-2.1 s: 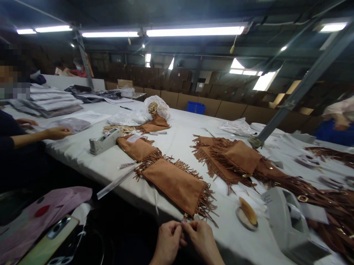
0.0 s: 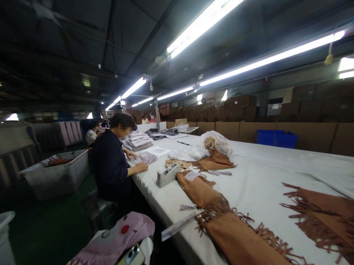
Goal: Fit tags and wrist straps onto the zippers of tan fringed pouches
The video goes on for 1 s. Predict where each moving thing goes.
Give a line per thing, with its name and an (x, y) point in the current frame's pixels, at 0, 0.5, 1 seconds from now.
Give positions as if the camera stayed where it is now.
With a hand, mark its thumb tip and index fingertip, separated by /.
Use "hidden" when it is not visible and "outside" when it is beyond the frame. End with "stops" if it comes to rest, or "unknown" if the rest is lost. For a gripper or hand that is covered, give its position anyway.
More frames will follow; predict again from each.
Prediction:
tan fringed pouch: (238, 241) outside outside
right hand: (200, 192)/(197, 182) outside outside

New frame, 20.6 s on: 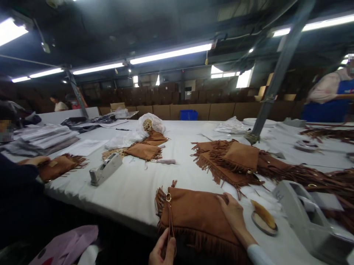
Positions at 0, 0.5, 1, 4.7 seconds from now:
right hand: (226, 196)/(228, 194) (190, 231)/(187, 237) (204, 240)/(196, 232) outside

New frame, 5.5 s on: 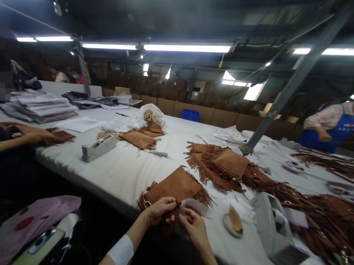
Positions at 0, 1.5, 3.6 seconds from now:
tan fringed pouch: (173, 193) (173, 193) (181, 187)
right hand: (185, 214)/(185, 211) (196, 197)/(194, 198) unknown

